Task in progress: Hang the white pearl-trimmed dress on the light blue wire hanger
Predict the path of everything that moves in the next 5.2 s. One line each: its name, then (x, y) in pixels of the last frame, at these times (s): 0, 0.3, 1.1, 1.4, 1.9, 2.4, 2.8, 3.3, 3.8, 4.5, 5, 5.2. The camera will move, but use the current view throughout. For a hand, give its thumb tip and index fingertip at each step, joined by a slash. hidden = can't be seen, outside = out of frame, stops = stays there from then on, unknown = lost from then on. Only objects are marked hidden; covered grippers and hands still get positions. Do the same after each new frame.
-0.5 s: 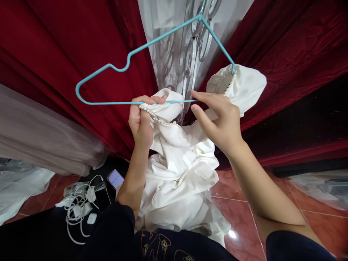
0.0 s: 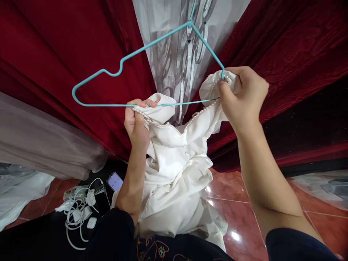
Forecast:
light blue wire hanger: (177, 69) (173, 69) (186, 72) (191, 70) (191, 72) (189, 72) (189, 71) (186, 70) (186, 72) (188, 70) (191, 71) (188, 70)
white pearl-trimmed dress: (178, 165) (177, 166) (177, 172) (176, 170) (170, 169) (174, 168) (177, 165) (176, 164) (177, 165) (177, 165) (175, 166) (174, 165)
left hand: (140, 105)/(147, 108) (139, 102)/(141, 105) (149, 104)/(150, 105) (130, 112)/(130, 109) (122, 53)/(116, 48) (172, 108)/(190, 104) (172, 107)/(190, 107) (170, 106)/(188, 107) (170, 107)/(183, 105) (153, 102)/(161, 94) (136, 86)/(133, 85) (105, 63)/(109, 68)
right hand: (222, 86)/(221, 74) (251, 77)/(245, 72) (211, 105)/(201, 99) (212, 103)/(205, 101) (209, 105)/(203, 104) (226, 109)/(222, 105) (278, 102)/(290, 104) (282, 92)/(297, 92) (251, 45)/(262, 32) (198, 111)/(191, 101) (198, 102)/(197, 103) (194, 101)/(196, 105)

